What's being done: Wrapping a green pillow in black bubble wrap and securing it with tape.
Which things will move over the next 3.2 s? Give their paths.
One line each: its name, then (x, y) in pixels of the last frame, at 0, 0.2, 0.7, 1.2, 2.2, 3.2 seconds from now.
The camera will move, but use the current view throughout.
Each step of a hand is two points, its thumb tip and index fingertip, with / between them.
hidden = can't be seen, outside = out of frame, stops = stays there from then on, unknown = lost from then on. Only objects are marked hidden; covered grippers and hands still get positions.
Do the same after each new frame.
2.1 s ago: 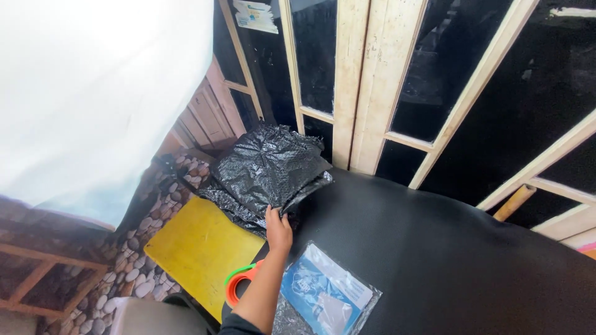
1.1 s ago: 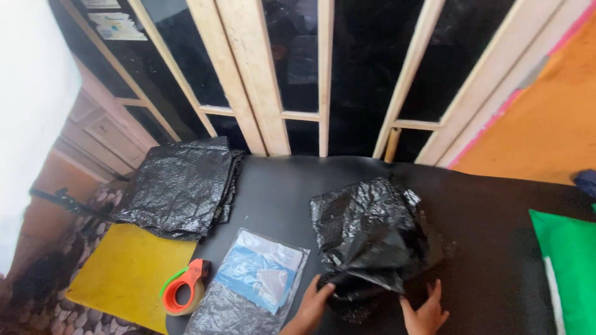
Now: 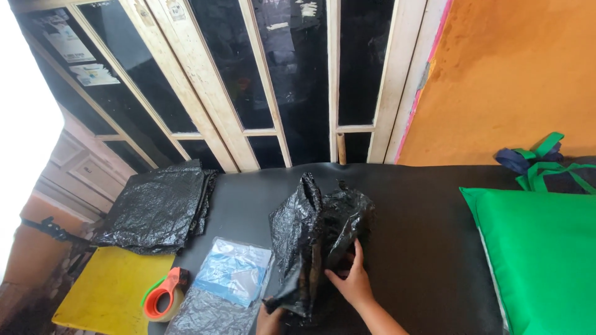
black bubble wrap sheet: (315, 242) (320, 246) (315, 247) (334, 251) (318, 251) (330, 237)
left hand: (290, 313)/(283, 305) (311, 316)/(289, 285) (261, 291)/(272, 292) (278, 299)/(307, 319) (249, 268)/(239, 265) (327, 285)/(313, 263)
right hand: (328, 272)/(358, 243) (332, 274)/(350, 260) (361, 275)/(366, 270) (388, 277)/(385, 274) (418, 277)/(417, 259) (466, 265)/(454, 257)

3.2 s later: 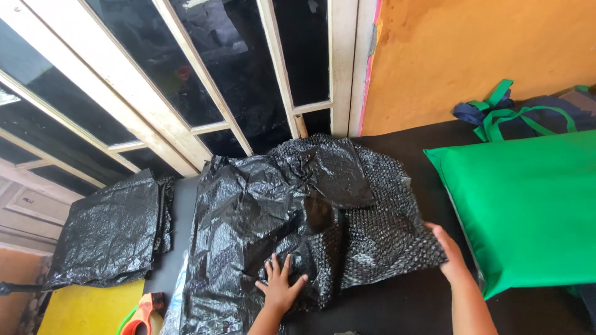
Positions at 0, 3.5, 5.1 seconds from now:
black bubble wrap sheet: (303, 228) (281, 231) (298, 234)
left hand: (308, 278)/(290, 257) (287, 305)/(275, 290) (371, 252)/(369, 249)
right hand: (437, 230)/(425, 223) (401, 207)/(412, 187) (511, 187)/(515, 185)

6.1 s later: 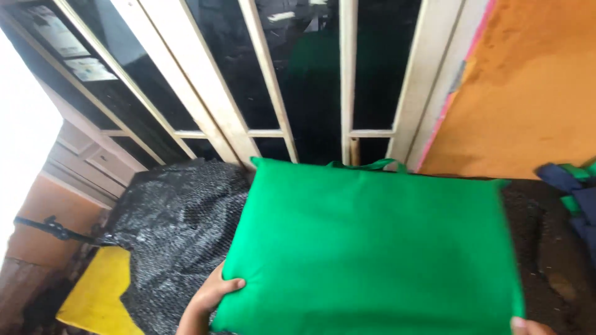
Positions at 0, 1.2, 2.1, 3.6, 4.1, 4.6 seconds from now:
black bubble wrap sheet: (191, 242) (188, 221) (198, 203) hidden (234, 266) (230, 287)
green pillow with handles: (372, 253) (315, 242) (318, 221) (340, 254) stops
left hand: (242, 280)/(246, 253) (232, 231)/(231, 211) (254, 200)/(255, 198) unknown
right hand: (499, 318)/(497, 321) (300, 192)/(305, 182) (280, 198)/(290, 206) (244, 244)/(241, 230) (324, 297)/(321, 290) (264, 330)/(270, 302)

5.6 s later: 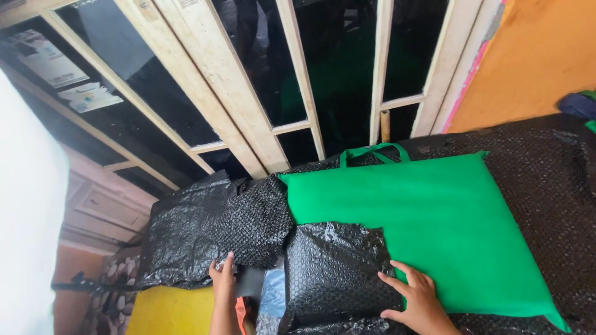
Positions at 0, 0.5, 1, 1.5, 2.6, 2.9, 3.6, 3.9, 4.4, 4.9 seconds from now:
black bubble wrap sheet: (331, 265) (331, 257) (336, 242) (324, 231) (309, 223) (312, 215) (315, 215) (312, 217) (323, 231) (341, 232)
left hand: (229, 255)/(215, 262) (262, 184)/(259, 190) (361, 191)/(361, 202) (293, 187)/(291, 186) (271, 178)/(273, 173) (274, 154)/(270, 161) (272, 162)/(274, 166) (276, 159)/(274, 165) (296, 202)/(291, 194) (337, 250)/(323, 224)
right hand: (382, 314)/(379, 273) (379, 313)/(377, 272) (367, 291)/(375, 270) (338, 243)/(347, 217) (336, 243)/(345, 226) (334, 246)/(345, 222) (334, 242)/(354, 213) (334, 243)/(353, 213) (332, 227)/(364, 189) (363, 232)/(368, 205)

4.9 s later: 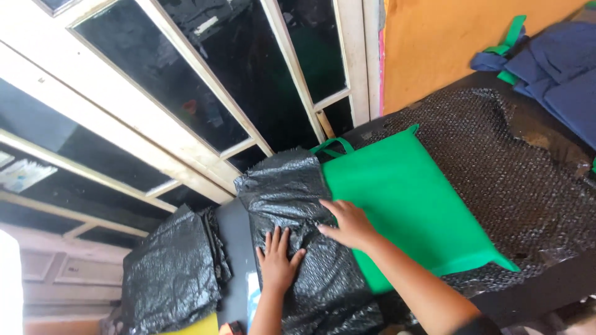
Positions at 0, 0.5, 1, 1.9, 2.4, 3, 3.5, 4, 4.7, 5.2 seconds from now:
black bubble wrap sheet: (303, 233) (300, 243) (300, 252) (297, 226) (294, 225) (362, 213) (359, 214) (356, 217) (342, 207) (334, 199)
green pillow with handles: (386, 209) (375, 214) (369, 211) (308, 151) stops
left hand: (304, 250)/(287, 229) (283, 299)/(256, 285) (290, 309)/(261, 300) (323, 246)/(289, 225) (326, 242)/(302, 226) (309, 239)/(302, 223) (317, 237)/(308, 231) (315, 220)/(308, 222) (313, 226)/(310, 231) (315, 231)/(310, 234)
right hand: (320, 227)/(320, 201) (469, 258)/(472, 224) (461, 240)/(464, 210) (548, 170)/(568, 152) (548, 133)/(543, 132) (333, 256)/(328, 227) (329, 264)/(320, 233) (314, 298)/(318, 241) (331, 161)/(334, 157) (302, 166)/(307, 171)

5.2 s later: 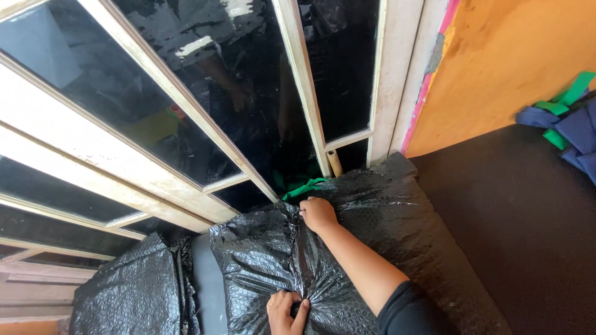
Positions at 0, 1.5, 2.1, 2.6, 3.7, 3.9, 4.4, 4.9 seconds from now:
black bubble wrap sheet: (335, 261) (355, 313) (350, 317) (354, 304) (346, 308) (348, 309) (352, 309) (365, 323)
left hand: (307, 301)/(302, 302) (309, 298)/(305, 279) (303, 328)/(301, 299) (303, 310)/(295, 285) (316, 326)/(307, 295) (318, 325)/(308, 295) stops
right hand: (302, 210)/(307, 217) outside outside outside/(324, 321) outside outside outside outside

